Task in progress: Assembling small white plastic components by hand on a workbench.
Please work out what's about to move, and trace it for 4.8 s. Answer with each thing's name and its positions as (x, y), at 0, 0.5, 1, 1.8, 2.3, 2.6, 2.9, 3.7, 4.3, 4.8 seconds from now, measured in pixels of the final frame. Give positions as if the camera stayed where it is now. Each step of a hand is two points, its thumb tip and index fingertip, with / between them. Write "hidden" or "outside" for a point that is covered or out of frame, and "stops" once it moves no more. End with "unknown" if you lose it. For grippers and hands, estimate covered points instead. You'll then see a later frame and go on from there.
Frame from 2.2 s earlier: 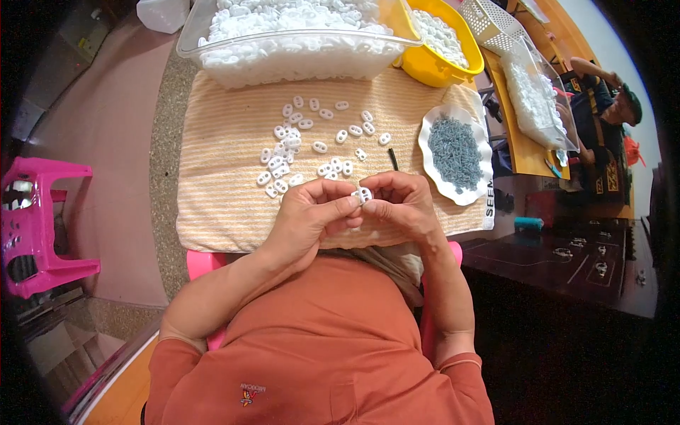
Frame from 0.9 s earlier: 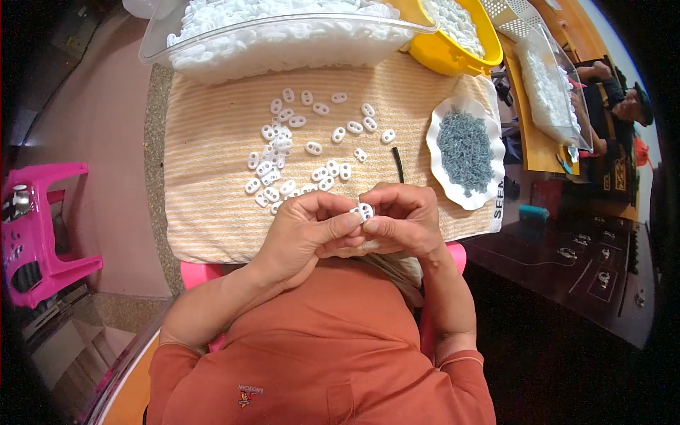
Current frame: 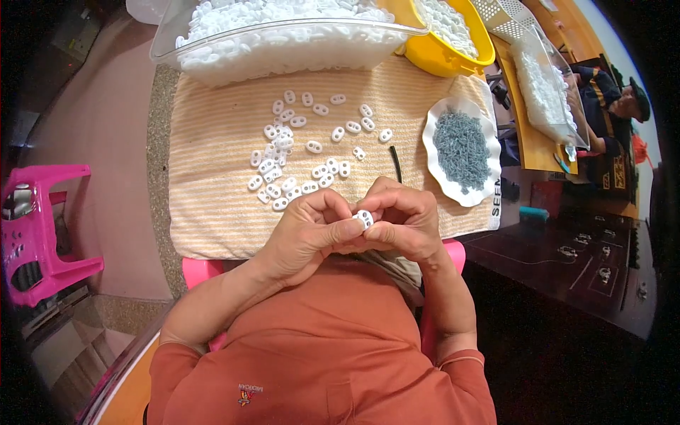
white oval two-hole housing: (364, 219) (364, 220) (367, 209) (364, 217) (363, 230) (363, 216) (370, 195) hidden hidden hidden
small white plastic insert: (358, 154) (358, 154) (358, 154) (358, 154) (358, 154) (358, 154) (358, 154) (358, 154) (354, 172) (349, 189)
left hand: (354, 222)/(347, 220) (353, 223)/(347, 221) (351, 207)/(355, 202) (347, 213)/(349, 211) (348, 225)/(347, 226) (351, 214)/(348, 218) (346, 202)/(350, 209) (335, 186)/(342, 192) (322, 178)/(331, 182) (337, 190)/(342, 187)
right hand: (365, 234)/(361, 207) (359, 239)/(357, 213) (365, 225)/(361, 197) (360, 236)/(361, 202) (354, 244)/(359, 214) (355, 232)/(358, 204) (369, 208)/(373, 187) (432, 111)/(432, 100) (363, 157)/(367, 149) (355, 197)/(351, 192)

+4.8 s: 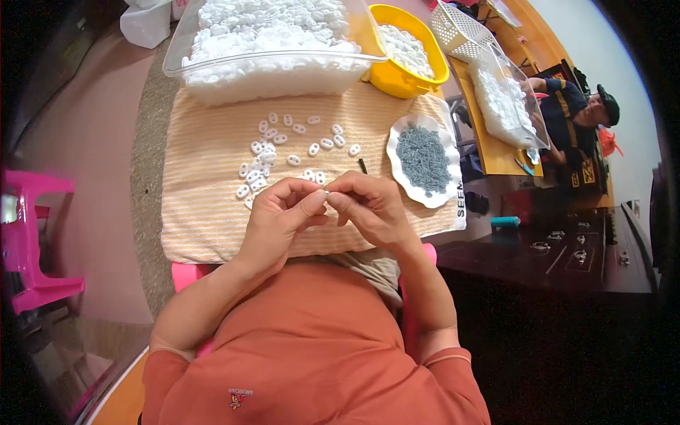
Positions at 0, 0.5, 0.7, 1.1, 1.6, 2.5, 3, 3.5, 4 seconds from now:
small white plastic insert: (326, 193) (328, 202) (327, 204) (331, 207) (332, 209) (333, 211) hidden hidden hidden
left hand: (316, 192)/(320, 191) (318, 198)/(323, 202) (319, 195)/(323, 200) (322, 202)/(324, 201) (325, 204)/(326, 203) (326, 205)/(327, 204) (334, 213)/(337, 209) stops
right hand: (331, 199)/(328, 196) (337, 206)/(337, 208) (365, 196)/(368, 194) (419, 176)/(422, 172) (419, 179)/(421, 176) (422, 177)/(425, 177) (385, 196)/(386, 201) (348, 222)/(352, 219) (347, 222)/(346, 217)

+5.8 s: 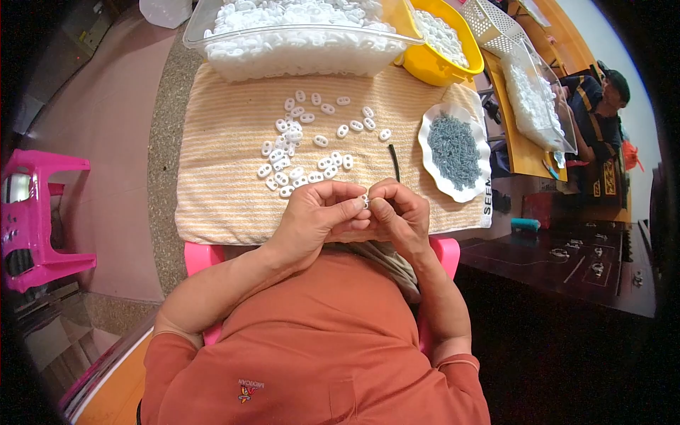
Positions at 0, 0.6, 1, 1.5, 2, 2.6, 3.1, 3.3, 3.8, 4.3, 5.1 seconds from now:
right hand: (373, 200)/(371, 206) (370, 201)/(366, 207) (373, 197)/(364, 202) (373, 197)/(366, 199) (369, 198)/(363, 205) (376, 196)/(370, 199) (388, 142)/(389, 138) (379, 127)/(379, 120) (375, 126)/(374, 121) (377, 142)/(379, 131) (382, 183)/(376, 165)

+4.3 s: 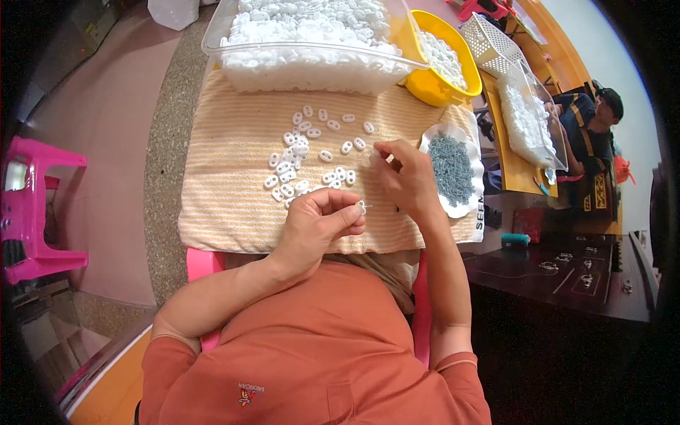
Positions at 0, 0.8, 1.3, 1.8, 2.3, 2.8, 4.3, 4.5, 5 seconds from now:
right hand: (379, 159)/(381, 149) (382, 198)/(378, 181) (375, 211)/(369, 192) (375, 212)/(369, 193) (377, 212)/(371, 192) (376, 212)/(370, 192) (373, 220)/(366, 198) unknown

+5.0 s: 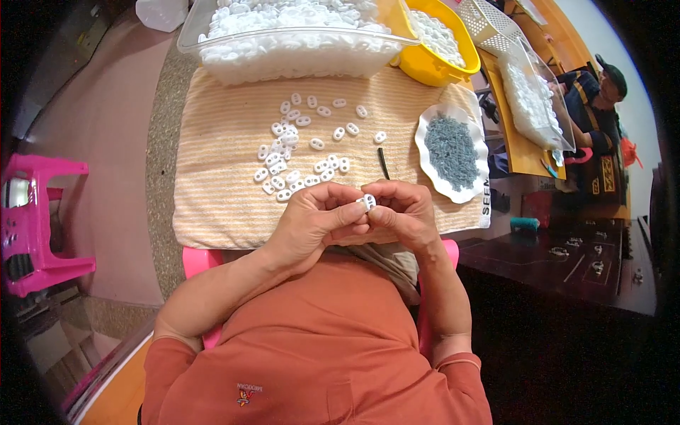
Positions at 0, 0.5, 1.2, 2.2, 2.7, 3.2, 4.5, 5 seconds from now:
white oval two-hole housing: (369, 202) (370, 205) (368, 208) (366, 214) (363, 223) (369, 202) hidden hidden
left hand: (359, 205)/(363, 198) (357, 207)/(362, 201) (354, 206)/(358, 203) (356, 215)/(350, 212) (358, 225)/(349, 223) (353, 207)/(355, 209) (362, 211)/(363, 209) (362, 212)/(364, 209)
right hand: (374, 212)/(365, 188) (375, 215)/(365, 191) (369, 216)/(361, 194) (366, 226)/(359, 201) (360, 235)/(355, 211) (369, 208)/(369, 194) (363, 140)/(359, 131) (349, 111)/(347, 102)

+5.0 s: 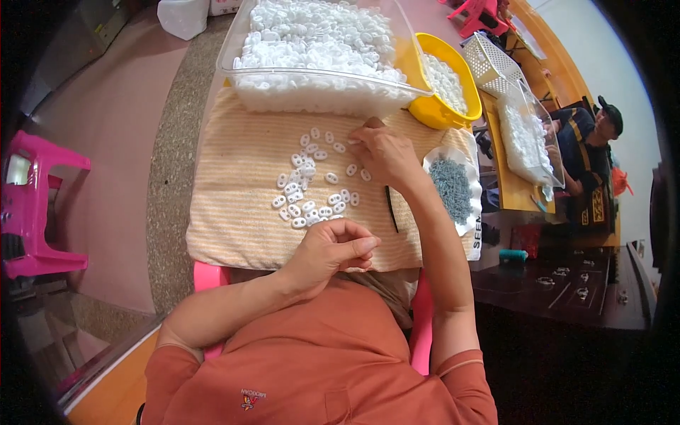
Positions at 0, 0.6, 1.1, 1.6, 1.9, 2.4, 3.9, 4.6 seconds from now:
left hand: (369, 241)/(371, 239) (360, 227)/(362, 226) (373, 244)/(372, 243) (381, 259)/(382, 257) (386, 272)/(385, 269) (386, 266)/(386, 264) (374, 255)/(378, 245) (371, 252)/(375, 240)
right hand: (360, 148)/(359, 138) (368, 192)/(367, 184) (360, 202)/(357, 184) (347, 195)/(344, 181) (317, 190)/(309, 180) (334, 190)/(330, 184) (391, 245)/(390, 240) (442, 209)/(443, 205)

